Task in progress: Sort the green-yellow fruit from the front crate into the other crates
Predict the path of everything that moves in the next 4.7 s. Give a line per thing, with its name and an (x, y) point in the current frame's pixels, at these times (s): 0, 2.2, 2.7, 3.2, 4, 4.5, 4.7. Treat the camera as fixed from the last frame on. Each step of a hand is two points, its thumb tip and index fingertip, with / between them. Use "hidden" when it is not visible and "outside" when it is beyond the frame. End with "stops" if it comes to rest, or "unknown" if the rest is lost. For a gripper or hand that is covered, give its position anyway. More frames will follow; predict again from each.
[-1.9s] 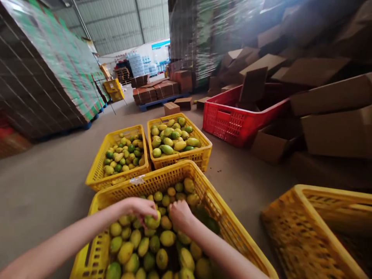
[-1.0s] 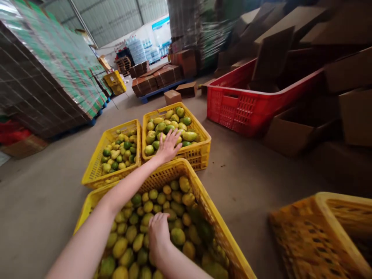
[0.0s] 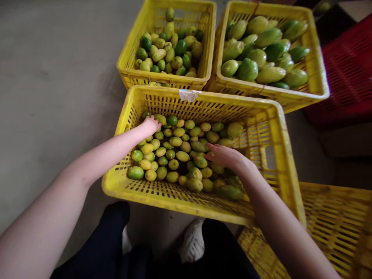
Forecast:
small yellow-green lemon: hidden (170, 112) (170, 114) (172, 112) (180, 128) (187, 118) (189, 118)
large green-yellow lemon: hidden hidden hidden hidden (196, 125) (207, 126) (206, 126)
left hand: (156, 129)/(158, 131) (166, 103)/(174, 104) (166, 105)/(173, 109) (167, 102)/(175, 105) (188, 115)/(189, 118) (193, 117)/(190, 113) (197, 125)/(192, 110)

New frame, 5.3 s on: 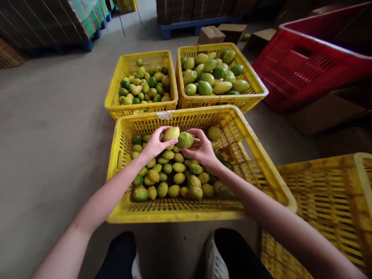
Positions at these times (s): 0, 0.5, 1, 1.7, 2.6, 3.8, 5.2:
small yellow-green lemon: (171, 135) (170, 138) (171, 138) (171, 136) (162, 142) (165, 144) (173, 140)
large green-yellow lemon: (185, 140) (186, 138) (186, 141) (188, 140) (193, 145) (192, 148) (189, 141)
left hand: (179, 140)/(173, 130) (177, 146)/(174, 133) (171, 128)/(173, 139) (166, 132)/(171, 135) (164, 132)/(170, 137) (167, 132)/(170, 135) (183, 147)/(175, 134)
right hand: (180, 149)/(187, 134) (183, 146)/(187, 131) (188, 137)/(186, 139) (193, 139)/(192, 137) (195, 131)/(191, 135) (192, 133)/(185, 141) (179, 149)/(185, 132)

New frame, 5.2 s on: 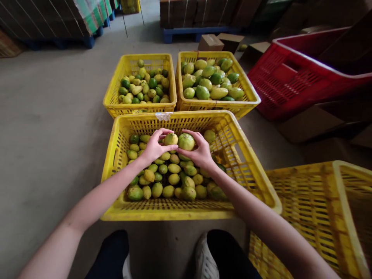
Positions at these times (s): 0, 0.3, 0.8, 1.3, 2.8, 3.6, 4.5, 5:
left hand: (179, 147)/(172, 134) (174, 138)/(171, 130) (164, 133)/(167, 131) (178, 143)/(172, 138) (173, 138)/(172, 136) (169, 134)/(175, 148) (176, 147)/(169, 135) (174, 140)/(168, 131)
right hand: (176, 149)/(182, 133) (187, 138)/(192, 133) (190, 136)/(192, 133) (183, 141)/(183, 139) (186, 138)/(186, 137) (187, 136)/(180, 151) (182, 145)/(191, 132) (183, 143)/(197, 131)

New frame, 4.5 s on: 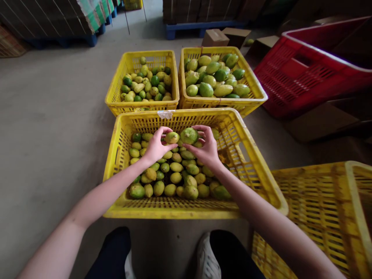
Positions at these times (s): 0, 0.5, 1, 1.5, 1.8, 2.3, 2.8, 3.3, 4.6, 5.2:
small yellow-green lemon: (172, 138) (171, 134) (168, 137) (166, 141) (165, 139) (163, 140) (161, 140) stops
large green-yellow lemon: (189, 136) (189, 134) (194, 140) (192, 142) (196, 144) (195, 145) (198, 146) (198, 145) (196, 147) (195, 146)
left hand: (178, 145)/(171, 133) (176, 138)/(170, 129) (164, 131)/(174, 141) (161, 135)/(171, 134) (167, 128)/(169, 135) (164, 127)/(172, 132) (161, 131)/(168, 133) (158, 128)/(164, 132) (160, 131)/(166, 134) (160, 131)/(166, 134)
right hand: (184, 143)/(194, 130) (186, 141)/(199, 129) (199, 132)/(188, 138) (199, 136)/(189, 135) (196, 131)/(193, 135) (198, 132)/(191, 135) (197, 134)/(191, 137) (197, 133)/(189, 135) (195, 138)/(188, 138) (192, 136)/(187, 138)

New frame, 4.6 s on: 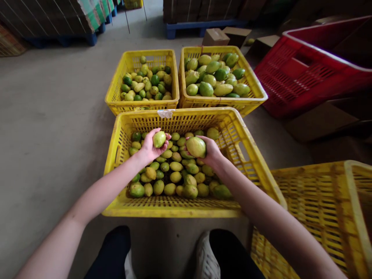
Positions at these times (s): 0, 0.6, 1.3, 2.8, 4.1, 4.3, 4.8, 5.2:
small yellow-green lemon: (159, 139) (159, 139) (160, 138) (169, 138) hidden hidden hidden hidden
large green-yellow lemon: (196, 146) (195, 146) (194, 140) (184, 142) (194, 145) (195, 147) (206, 120) (215, 100)
left hand: (161, 130)/(166, 133) (160, 130)/(166, 133) (157, 133)/(165, 131) (169, 142)/(173, 136) (152, 95)/(147, 105) (161, 135)/(158, 139) (150, 132)/(147, 132) (153, 139)/(149, 139)
right hand: (195, 137)/(188, 137) (192, 136)/(187, 137) (196, 133)/(187, 137) (184, 149)/(171, 147) (194, 136)/(195, 138) (193, 138)/(193, 142) unknown

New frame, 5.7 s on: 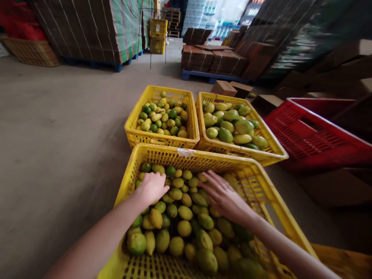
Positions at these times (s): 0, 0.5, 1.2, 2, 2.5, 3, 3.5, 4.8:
elongated pale yellow lemon: hidden hidden hidden (190, 194) (220, 208) (215, 212) (213, 204) (209, 207)
deep yellow lemon: (156, 219) (156, 219) (156, 219) (156, 219) (156, 219) (179, 212) (194, 196) (194, 198)
left hand: (168, 186)/(162, 180) (166, 195)/(160, 186) (164, 199)/(159, 188) (164, 202)/(160, 192) (153, 212)/(156, 203) (178, 219)/(177, 206) (198, 210)/(195, 186) (200, 202)/(193, 186)
right hand: (209, 197)/(198, 182) (192, 241)/(180, 208) (181, 218)/(177, 212) (190, 201)/(188, 187) (215, 203)/(212, 200) (207, 200)/(207, 200) (208, 208)/(206, 193) (207, 192)/(204, 192)

